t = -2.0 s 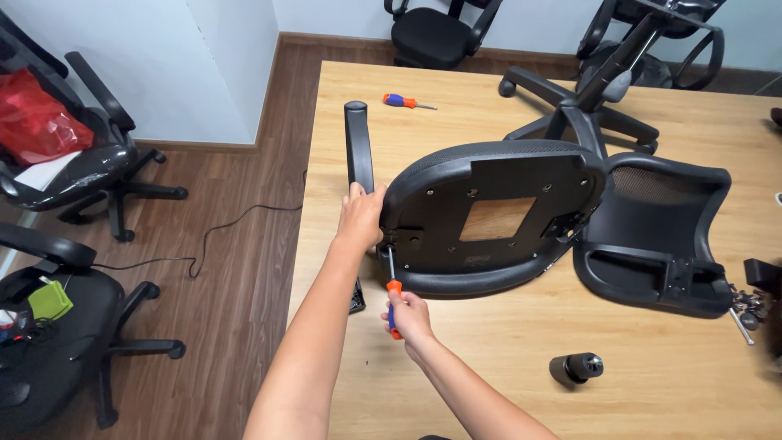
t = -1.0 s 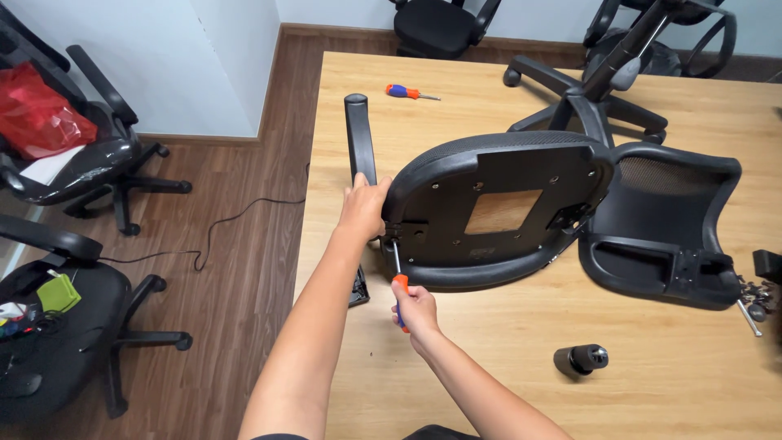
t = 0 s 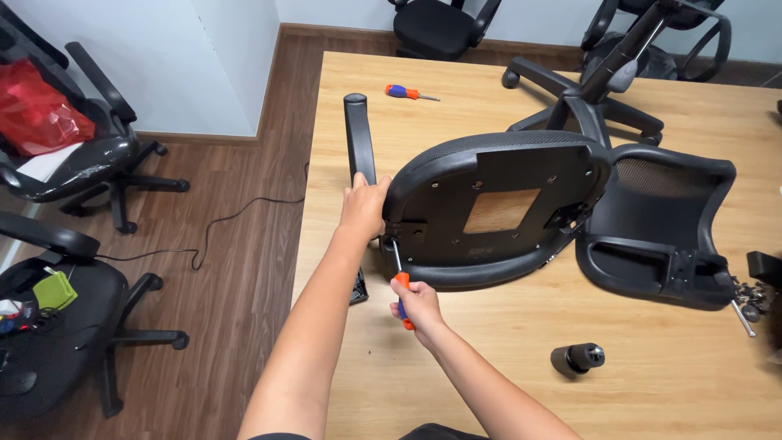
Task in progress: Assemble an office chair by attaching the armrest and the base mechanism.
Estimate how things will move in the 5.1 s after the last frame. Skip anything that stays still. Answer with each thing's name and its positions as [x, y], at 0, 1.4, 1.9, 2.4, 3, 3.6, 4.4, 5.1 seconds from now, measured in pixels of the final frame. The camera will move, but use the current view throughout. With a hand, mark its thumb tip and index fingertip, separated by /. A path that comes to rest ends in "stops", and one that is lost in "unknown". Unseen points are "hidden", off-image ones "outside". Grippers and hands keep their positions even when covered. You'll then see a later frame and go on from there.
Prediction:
large orange and blue screwdriver: [402, 284] [485, 239] [471, 138] [467, 140] [468, 151] [433, 239] [402, 263] [403, 264]
black chair seat with square cutout: [496, 210] [504, 202] [519, 199] [496, 198] [502, 197] [497, 206] stops
black loop armrest: [360, 150] [381, 155] [364, 152] [367, 145] [370, 144] [363, 144] stops
left hand: [373, 223]/[386, 191] [406, 239]/[385, 198] [369, 208]/[351, 201] [375, 200]/[364, 185] [375, 206]/[369, 157] [385, 227]/[390, 177] stops
right hand: [394, 279]/[398, 289] [477, 247]/[488, 246] [457, 146]/[475, 101] [441, 169]/[466, 135] [446, 173]/[469, 133] [419, 242]/[431, 234] [396, 270]/[405, 257] [397, 269]/[404, 261]

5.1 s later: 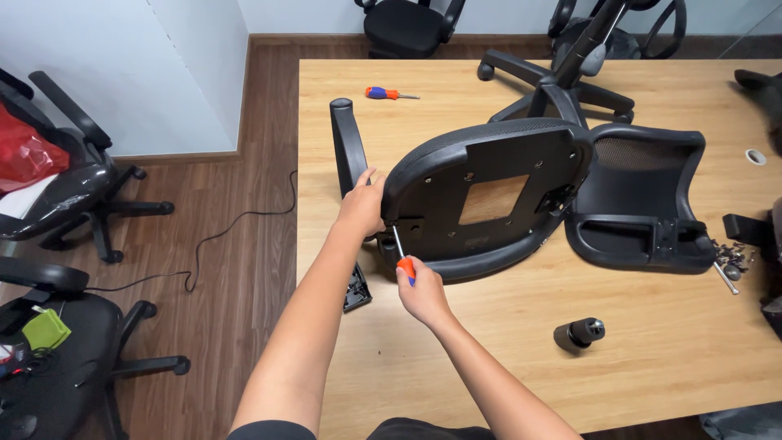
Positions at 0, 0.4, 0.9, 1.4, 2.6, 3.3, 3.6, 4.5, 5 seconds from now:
right hand: [399, 268]/[404, 259] [392, 268]/[400, 266] [392, 267]/[402, 268] [395, 271]/[407, 268] [406, 261]/[399, 270] [397, 262]/[404, 268] [403, 259]/[397, 270] stops

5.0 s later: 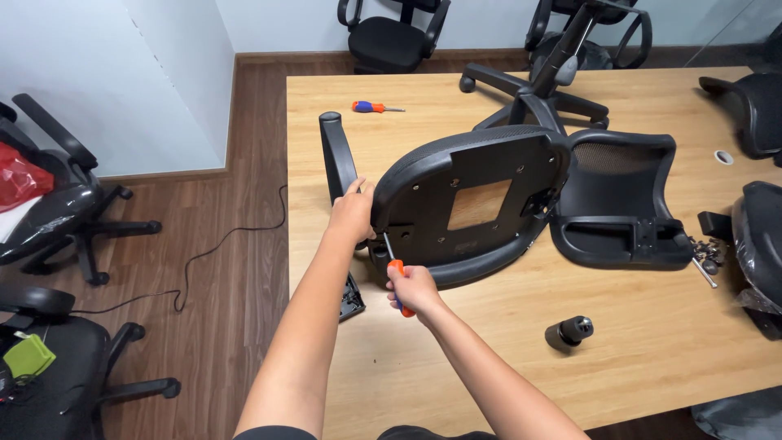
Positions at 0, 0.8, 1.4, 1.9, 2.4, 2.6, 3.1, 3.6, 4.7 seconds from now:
large orange and blue screwdriver: [397, 271] [394, 274] [398, 270] [394, 273] [401, 272] [395, 269] [403, 270] [399, 270] [430, 273]
left hand: [371, 240]/[370, 189] [371, 239]/[370, 191] [373, 241]/[373, 192] [373, 241]/[372, 190] [373, 241]/[373, 190] [371, 238]/[374, 187] [372, 240]/[372, 190] [372, 239]/[372, 189] [398, 238]/[378, 188]
right hand: [389, 267]/[387, 279] [390, 263]/[384, 280] [391, 272]/[402, 284] [384, 277]/[390, 279] [400, 259]/[392, 274] [382, 273]/[394, 277] [397, 256]/[395, 273] [398, 247]/[396, 270] [426, 278]/[432, 282]

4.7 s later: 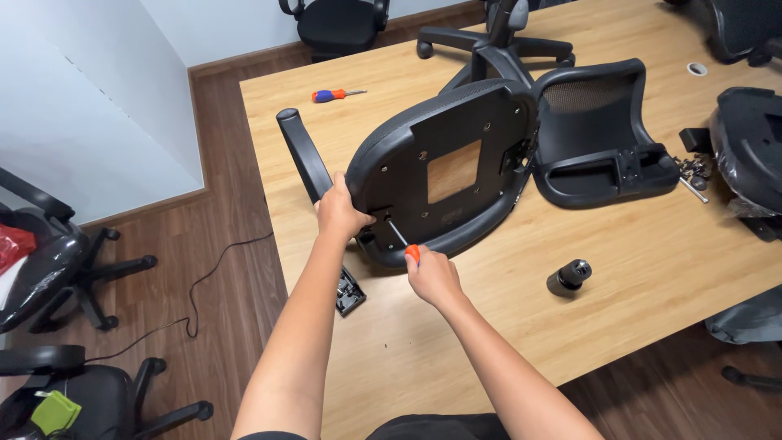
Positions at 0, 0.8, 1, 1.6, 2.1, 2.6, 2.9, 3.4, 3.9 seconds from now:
right hand: [408, 256]/[416, 258] [398, 255]/[403, 260] [403, 261]/[413, 263] [405, 252]/[406, 263] [406, 258]/[413, 256] [411, 260]/[423, 252] [395, 259]/[413, 259] [406, 250]/[397, 262] [407, 258]/[397, 267]

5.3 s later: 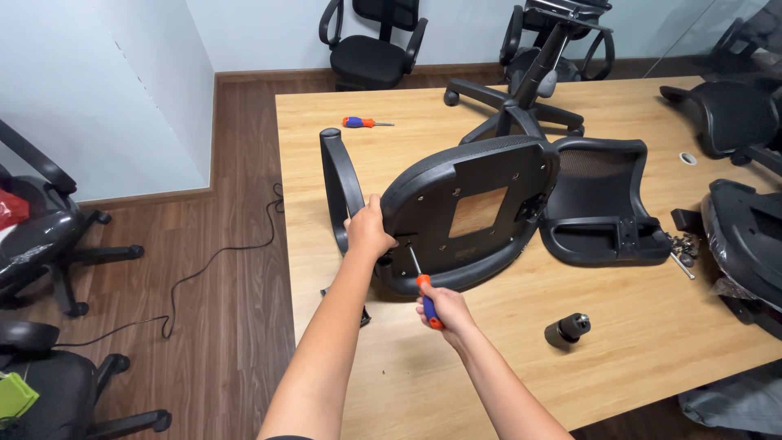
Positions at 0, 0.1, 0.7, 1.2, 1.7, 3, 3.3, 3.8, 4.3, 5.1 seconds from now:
large orange and blue screwdriver: [424, 286] [422, 287] [425, 284] [428, 276] [427, 275] [418, 297] [409, 303] [406, 289] stops
right hand: [423, 282]/[421, 296] [427, 280]/[415, 291] [426, 279]/[417, 288] [424, 285]/[436, 283] [420, 281]/[422, 284] [414, 299]/[414, 312] [406, 305]/[408, 313] [402, 293]/[405, 297] [397, 292]/[404, 300] [389, 296]/[406, 292]

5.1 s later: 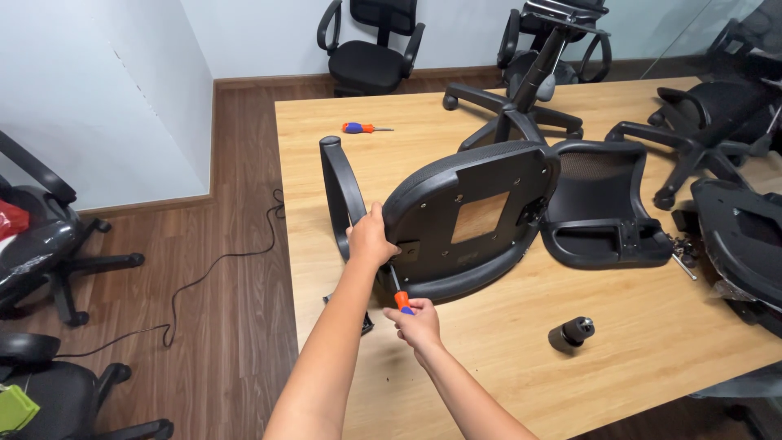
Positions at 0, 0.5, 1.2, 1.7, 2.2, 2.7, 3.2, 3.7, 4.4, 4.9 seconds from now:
left hand: [399, 254]/[379, 210] [398, 254]/[379, 211] [399, 253]/[380, 208] [399, 255]/[379, 212] [398, 253]/[378, 210] [398, 254]/[379, 209] [399, 254]/[379, 209] [399, 254]/[379, 212] [398, 255]/[378, 211] [375, 251]/[381, 207]
right hand: [388, 308]/[404, 303] [393, 306]/[401, 311] [395, 302]/[400, 310] [401, 299]/[397, 314] [412, 295]/[392, 303] [398, 295]/[396, 310] [400, 306]/[409, 310] [406, 292]/[401, 308] stops

